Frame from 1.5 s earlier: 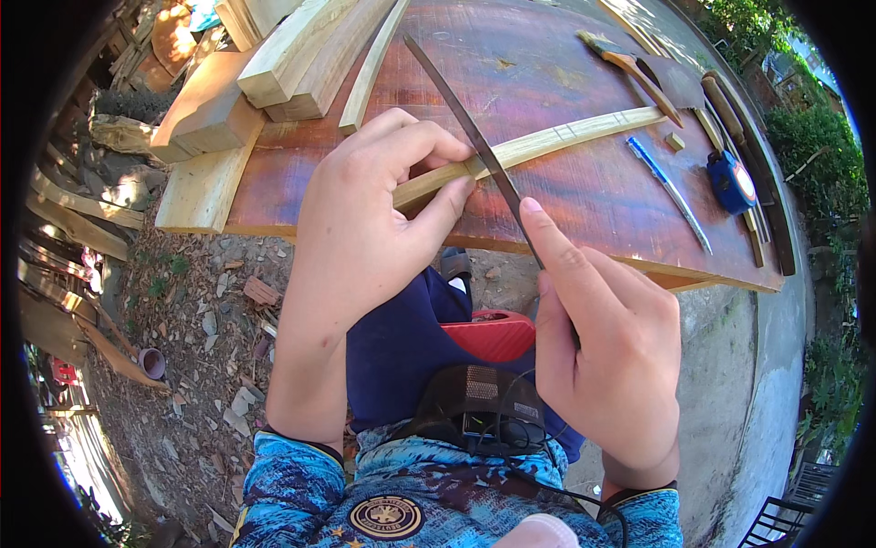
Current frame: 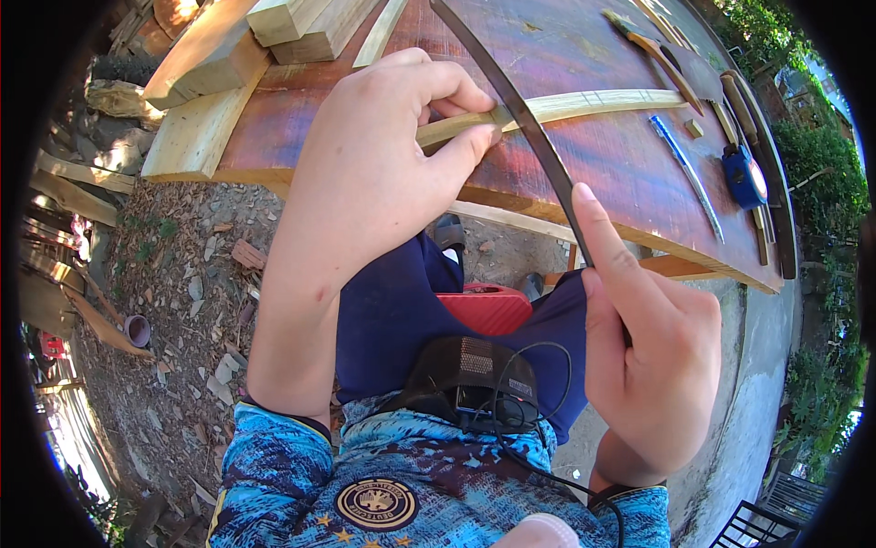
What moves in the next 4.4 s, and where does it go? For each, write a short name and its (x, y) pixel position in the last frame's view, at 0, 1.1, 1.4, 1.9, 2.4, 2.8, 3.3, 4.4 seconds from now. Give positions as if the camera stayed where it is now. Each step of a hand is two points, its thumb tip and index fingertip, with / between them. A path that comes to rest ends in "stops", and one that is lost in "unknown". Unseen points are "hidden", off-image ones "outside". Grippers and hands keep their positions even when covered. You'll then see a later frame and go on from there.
hacksaw blade: (537, 137) (544, 143) (554, 147) (515, 118) (509, 119) (519, 126) (517, 123) (561, 152)
left hand: (474, 133)/(468, 107) (476, 128)/(469, 103) (482, 127)/(472, 101) (473, 142)/(460, 118) (468, 147)/(455, 122) (471, 144)/(458, 120) (465, 139)/(452, 113) (486, 135)/(473, 107)
right hand: (601, 284)/(578, 189) (619, 303)/(601, 213) (621, 310)/(604, 216) (597, 280)/(578, 192) (584, 279)/(560, 187) (592, 290)/(571, 193) (596, 274)/(576, 183) (626, 325)/(614, 231)

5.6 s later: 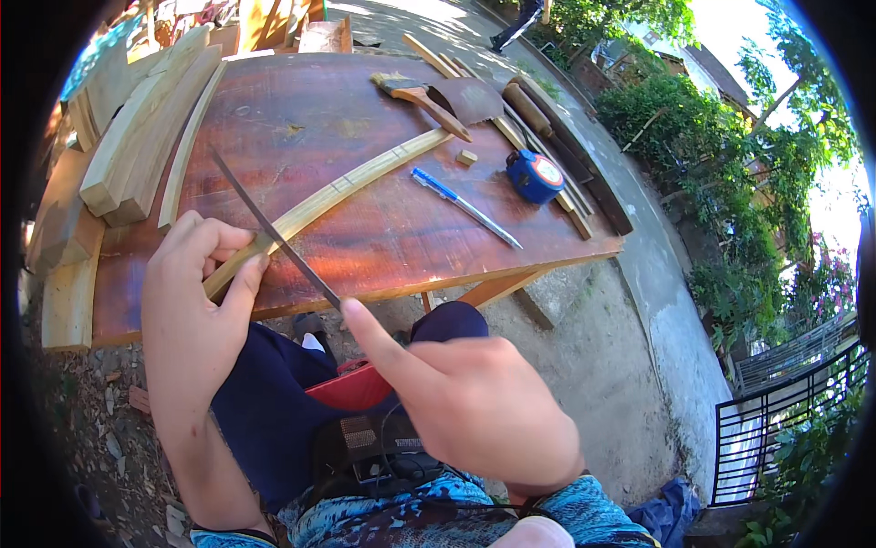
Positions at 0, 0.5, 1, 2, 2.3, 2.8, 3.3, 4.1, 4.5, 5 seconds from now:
hacksaw blade: (285, 247) (262, 228) (263, 223) (295, 262) (281, 254) (301, 282) (269, 228) (279, 238) (300, 243) (350, 272)
left hand: (248, 263)/(238, 249) (238, 264)/(228, 253) (235, 260)/(228, 250) (235, 257)/(228, 250) (234, 260)/(225, 251) (229, 260)/(220, 252) (221, 257)/(214, 246) (248, 262)/(235, 247) (255, 259)/(243, 241) (256, 257)/(243, 237)
right hand: (411, 398)/(356, 304) (374, 375)/(327, 273) (373, 367)/(333, 269) (411, 411)/(370, 318) (391, 399)/(345, 305) (413, 414)/(374, 327) (381, 379)/(346, 282) (401, 362)/(342, 282) (415, 359)/(357, 286) (479, 409)/(432, 349)

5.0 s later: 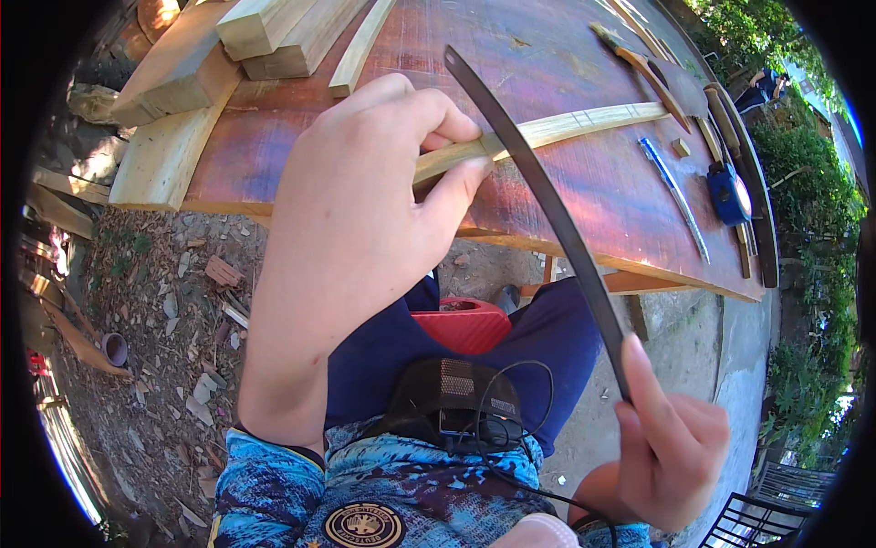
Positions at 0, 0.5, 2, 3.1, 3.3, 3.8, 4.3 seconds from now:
hacksaw blade: (558, 219) (557, 232) (522, 195) (731, 421) (572, 425) (548, 385) hidden
thin wooden strip with pen marks: (547, 130) (537, 134) (548, 144) (472, 43) (465, 26) hidden hidden
left hand: (456, 160)/(448, 133) (440, 176)/(438, 136) (423, 175)/(424, 145) (297, 91)/(301, 70) (287, 79)/(293, 57) outside (629, 238)/(705, 115)
right hand: (626, 413)/(625, 338) (605, 406)/(634, 330) (573, 371)/(573, 284) (675, 446)/(670, 441) (559, 448)/(558, 450) (533, 396)/(517, 404) (504, 392)/(499, 396)

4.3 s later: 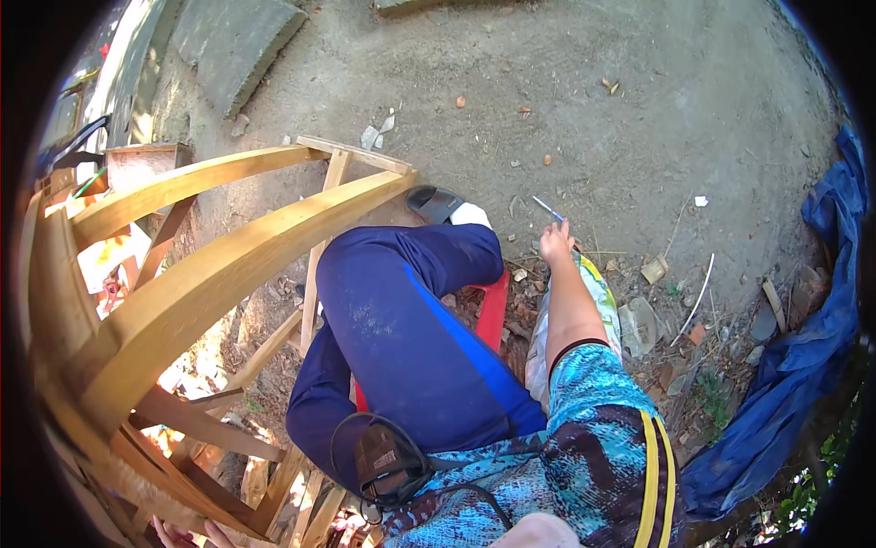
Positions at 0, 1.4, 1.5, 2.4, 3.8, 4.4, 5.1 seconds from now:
hacksaw blade: hidden (550, 150) (602, 66) (73, 423) (134, 450) (103, 437) (200, 500)
thin wooden strip with pen marks: hidden hidden hidden (189, 486) (190, 519) (172, 486) (179, 489)
blue ballpoint pen: (550, 211) hidden hidden (72, 433) (69, 397) stops
left hand: (218, 527)/(155, 522) (208, 516)/(165, 530) (224, 494)/(179, 503) (230, 500)/(205, 497) (231, 520)/(213, 523) (214, 489)/(193, 488) (215, 493)/(213, 492)
right hand: (545, 227)/(553, 225) (548, 180)/(552, 167) (555, 119)/(557, 104) (87, 431)/(75, 402) (133, 466)/(154, 446) (134, 450)/(149, 436) (228, 522)/(195, 513)

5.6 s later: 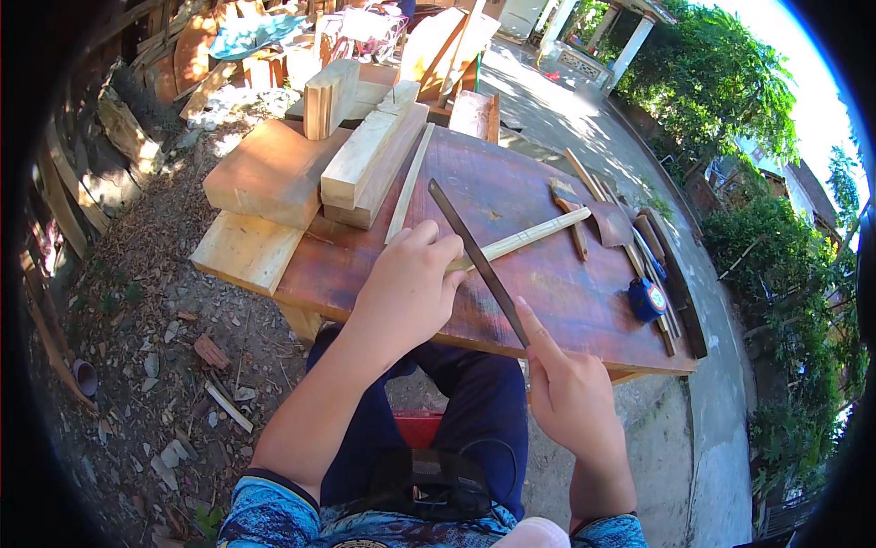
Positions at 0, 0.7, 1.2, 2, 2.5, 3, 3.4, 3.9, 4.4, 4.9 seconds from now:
hacksaw blade: (485, 267) (508, 288) (475, 255) (479, 264) (504, 294) (555, 299) (512, 289) (507, 288) (500, 282) (640, 311)
thin wooden strip with pen marks: (520, 238) (517, 242) (503, 242) (511, 239) (510, 238) (506, 240) (510, 240) (499, 236) (504, 239) (509, 267)
left hand: (456, 275)/(450, 260) (463, 268)/(458, 255) (453, 267)/(443, 256) (453, 269)/(441, 256) (456, 266)/(442, 256) (452, 268)/(440, 260) (454, 267)/(441, 261) (447, 263)/(435, 257) (444, 264)/(432, 256) (426, 293)/(425, 275)
right hand: (534, 360)/(527, 295) (559, 379)/(545, 318) (538, 358)/(521, 291) (541, 361)/(520, 302) (552, 385)/(540, 328) (596, 392)/(586, 344) (561, 381)/(552, 323) (575, 387)/(555, 329) (564, 374)/(541, 319) (648, 397)/(663, 357)

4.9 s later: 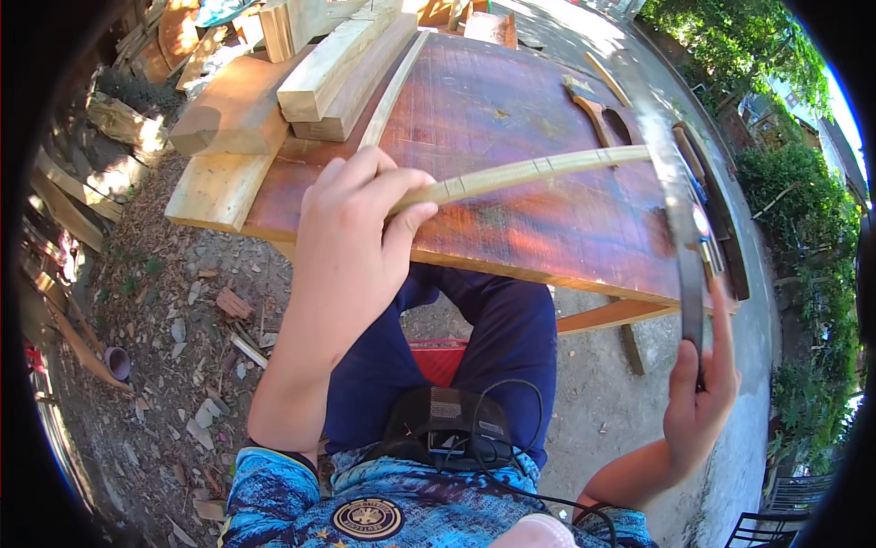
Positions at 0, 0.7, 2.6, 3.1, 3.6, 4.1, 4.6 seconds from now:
hacksaw blade: (683, 233) (508, 230) (529, 268) (527, 251) (511, 246) (535, 225) (486, 241)
thin wooden strip with pen marks: (520, 171) (536, 216) hidden hidden (521, 212) stops
left hand: (421, 208)/(417, 186) (457, 235)/(455, 205) unknown
right hand: (689, 341)/(709, 294) (542, 310)/(539, 260) (569, 340)/(547, 289) (561, 321)/(546, 262) (559, 370)/(543, 311) (580, 340)/(575, 279) (538, 365)/(517, 305)

